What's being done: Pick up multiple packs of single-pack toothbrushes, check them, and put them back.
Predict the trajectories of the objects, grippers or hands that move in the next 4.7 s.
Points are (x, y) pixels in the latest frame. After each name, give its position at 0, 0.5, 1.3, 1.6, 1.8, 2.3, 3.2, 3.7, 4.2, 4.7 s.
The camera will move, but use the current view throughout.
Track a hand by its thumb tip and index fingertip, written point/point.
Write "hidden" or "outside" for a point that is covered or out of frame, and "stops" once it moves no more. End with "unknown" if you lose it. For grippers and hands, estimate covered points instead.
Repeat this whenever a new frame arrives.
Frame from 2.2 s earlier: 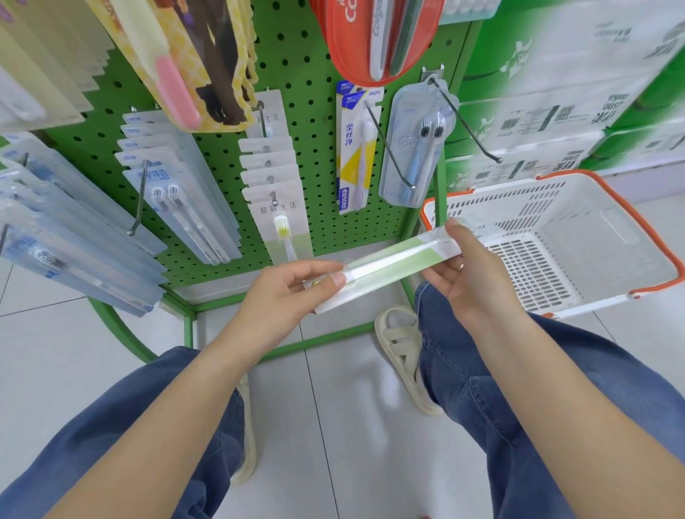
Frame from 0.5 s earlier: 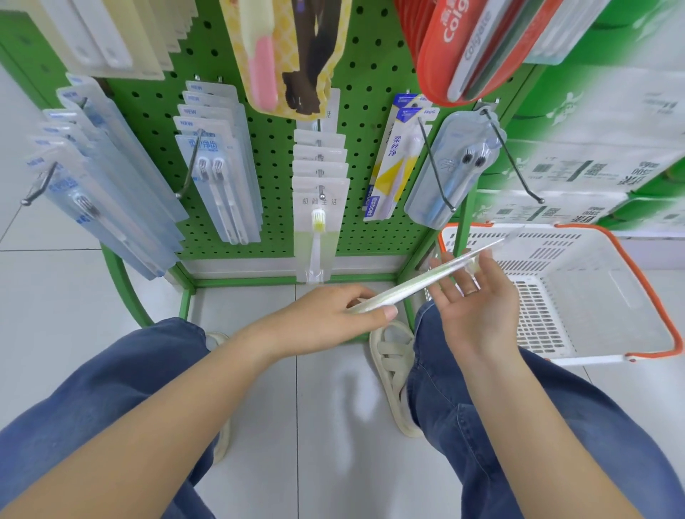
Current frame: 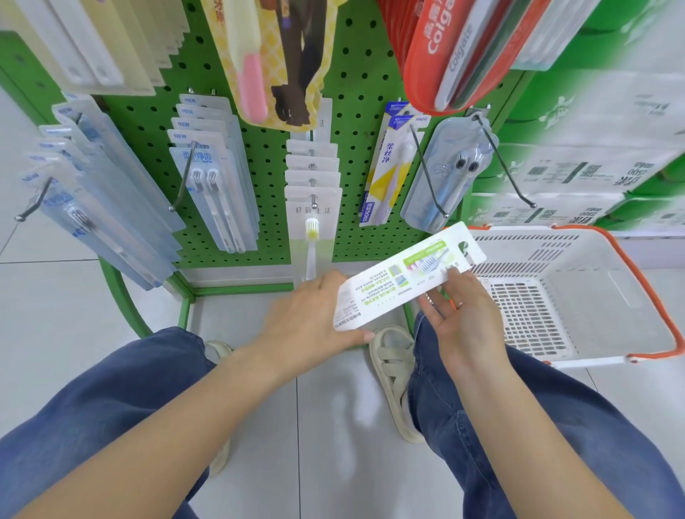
white and green toothbrush pack with green brush head: (407, 276) (401, 293) (365, 285) (376, 243) (371, 212) (346, 166) (317, 137) stops
white and green toothbrush pack with blue brush head: (318, 123) (318, 123) (318, 123) (318, 123) (318, 123) (318, 123) (318, 123) (324, 136) (336, 138) (364, 254)
left hand: (373, 331)/(348, 286) (374, 316)/(374, 313) (370, 307)/(354, 315) (288, 200)/(299, 246) (243, 164)/(265, 170) (262, 135)/(291, 135) (246, 146)/(291, 154) (247, 146)/(288, 154) (228, 139)/(252, 141) (236, 165)/(255, 156)
right hand: (449, 268)/(446, 260) (427, 270)/(432, 255) (386, 222)/(373, 213) (394, 188)/(386, 187) (394, 161)/(383, 162) (363, 131)/(355, 123) (350, 123)/(339, 115) (331, 124)/(326, 120) (351, 125)/(351, 127) (375, 232)/(383, 235)

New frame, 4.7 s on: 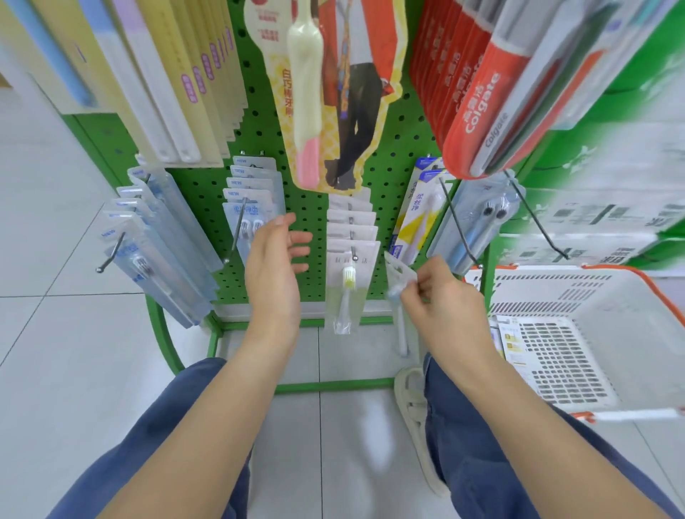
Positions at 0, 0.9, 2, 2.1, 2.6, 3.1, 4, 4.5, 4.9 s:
white and green toothbrush pack with blue brush head: (400, 303) (411, 347) (418, 377) (419, 375) (406, 392) (448, 351) (473, 336) (476, 347) (484, 351)
left hand: (284, 220)/(300, 212) (390, 369)/(393, 350) (423, 390)/(416, 363) (411, 365)/(413, 343) (414, 334)/(429, 341) (395, 336)/(411, 339) (402, 336)/(395, 315) (394, 354)/(416, 342) (402, 363)/(403, 315)
right hand: (409, 280)/(417, 283) (454, 299)/(437, 308) (460, 306)/(448, 316) (460, 307)/(446, 319) (431, 319)/(415, 336) (510, 299)/(501, 302) (536, 309)/(529, 306) (525, 310)/(516, 311) (513, 315)/(514, 304)

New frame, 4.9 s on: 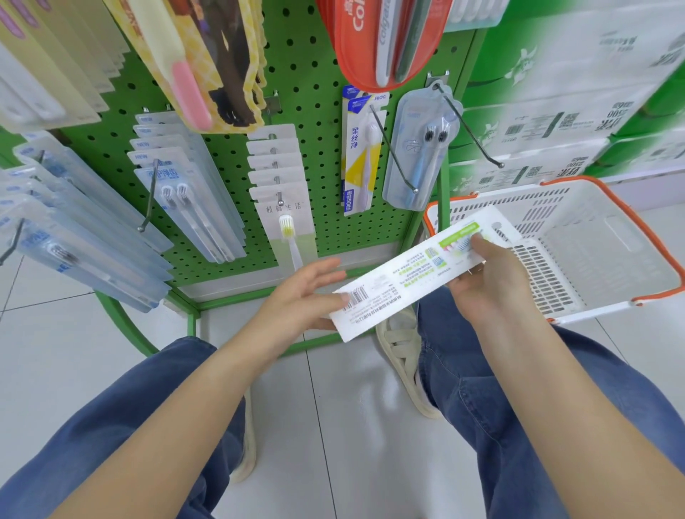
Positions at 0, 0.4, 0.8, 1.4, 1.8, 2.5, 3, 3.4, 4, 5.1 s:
white and green toothbrush pack with blue brush head: (422, 273) (401, 278) (384, 286) (375, 297) (360, 288) (352, 245) (311, 156) (303, 155) (275, 118) (275, 118)
yellow and white FROG toothbrush pack: (362, 156) (362, 156) (362, 156) (362, 156) (362, 156) (362, 156) (362, 156) (362, 156) (362, 156) (381, 201)
left hand: (354, 302)/(350, 257) (359, 344)/(371, 307) (363, 319)/(364, 319) (366, 318)/(366, 323) (373, 329)/(351, 261) (231, 195)/(261, 232) (204, 176)/(216, 164) (214, 184)/(229, 177) (247, 197)/(252, 179) (341, 201)/(354, 175)
right hand: (461, 236)/(460, 226) (438, 229)/(430, 212) (417, 240)/(411, 229) (405, 235)/(397, 236) (368, 256)/(354, 254) (360, 191)/(346, 192) (325, 127)/(312, 130) (298, 125)/(279, 115) (346, 176)/(337, 172) (398, 153)/(397, 157)

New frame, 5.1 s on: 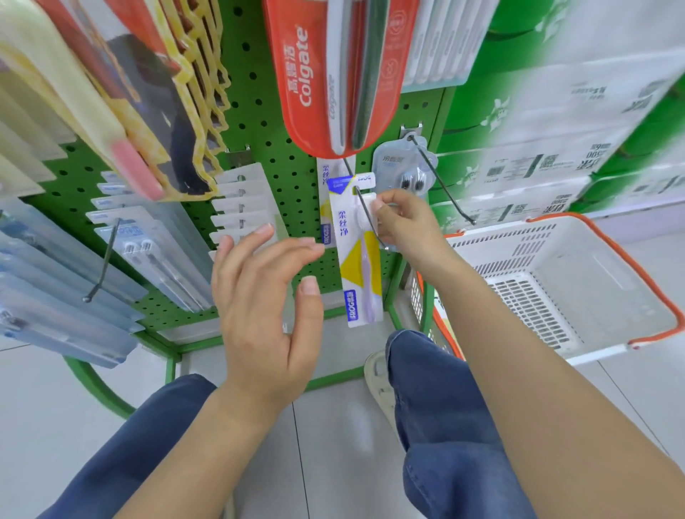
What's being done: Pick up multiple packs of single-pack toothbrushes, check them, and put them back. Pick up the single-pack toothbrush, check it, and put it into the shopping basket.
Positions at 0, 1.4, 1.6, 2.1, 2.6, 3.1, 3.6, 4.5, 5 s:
yellow and white FROG toothbrush pack: (359, 249) (333, 444) (333, 444) (336, 438) (367, 425) (377, 398) (387, 367) (451, 334) (465, 312)
left hand: (299, 271)/(313, 242) (324, 408)/(327, 413) (317, 430)/(326, 430) (330, 441)/(329, 441) (353, 441)/(368, 446) (382, 411)/(383, 408) (404, 380)/(395, 369) (413, 392)/(418, 339) (399, 325)/(422, 332)
right hand: (373, 203)/(371, 208) (365, 403)/(359, 408) (358, 433)/(355, 444) (352, 449)/(352, 450) (357, 406)/(380, 397) (386, 370)/(367, 349) (432, 305)/(423, 306) (501, 276)/(496, 282) (548, 269)/(519, 276)

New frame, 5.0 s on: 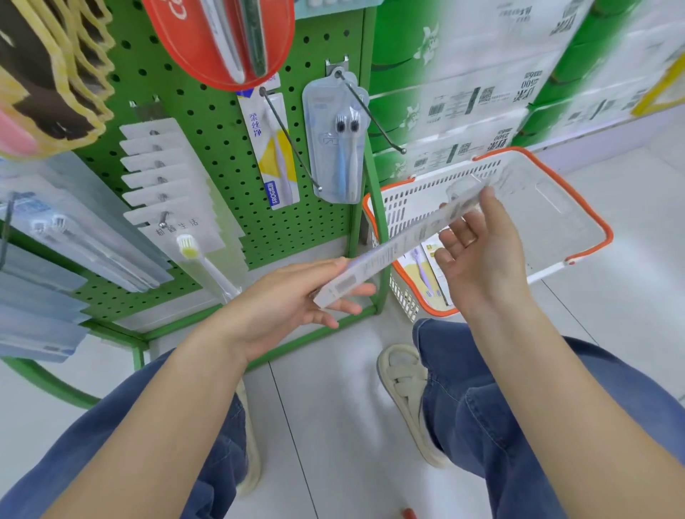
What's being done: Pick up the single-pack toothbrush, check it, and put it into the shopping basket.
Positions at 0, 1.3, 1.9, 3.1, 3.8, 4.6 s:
yellow and white FROG toothbrush pack: (405, 242) (388, 238) (334, 267) (309, 227) (308, 226) (308, 220)
yellow and white FROG toothbrush pack: (271, 146) (271, 146) (271, 146) (275, 139) (275, 161) (274, 241)
left hand: (343, 264)/(368, 269) (397, 291)/(358, 210) (338, 268)/(346, 250) (245, 105)/(246, 96) (238, 103)/(237, 108) (251, 228)/(252, 241)
right hand: (478, 190)/(453, 201) (381, 223)/(394, 210) (334, 216)/(329, 199) (308, 173)/(303, 177) (307, 172)/(307, 180) (357, 258)/(348, 231)

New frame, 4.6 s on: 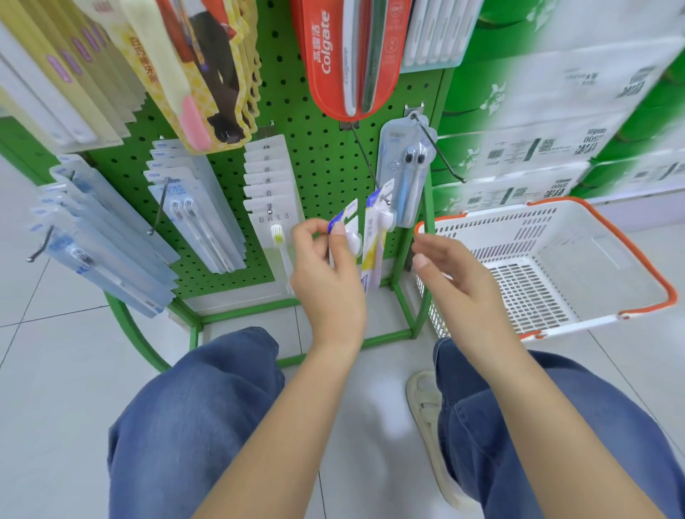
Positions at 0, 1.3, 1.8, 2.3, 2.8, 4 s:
yellow and white FROG toothbrush pack: (347, 238) (393, 352) (397, 367) (381, 337) (460, 281) (467, 265)
left hand: (334, 223)/(334, 232) (377, 285)/(393, 285) (397, 297)/(406, 292) (371, 280)/(380, 285) (459, 234)/(465, 224) (457, 260)/(464, 260)
right hand: (414, 259)/(409, 238) (407, 315)/(391, 313) (382, 336)/(357, 334) (392, 348)/(381, 322) (453, 317)/(447, 300) (494, 267)/(492, 256)

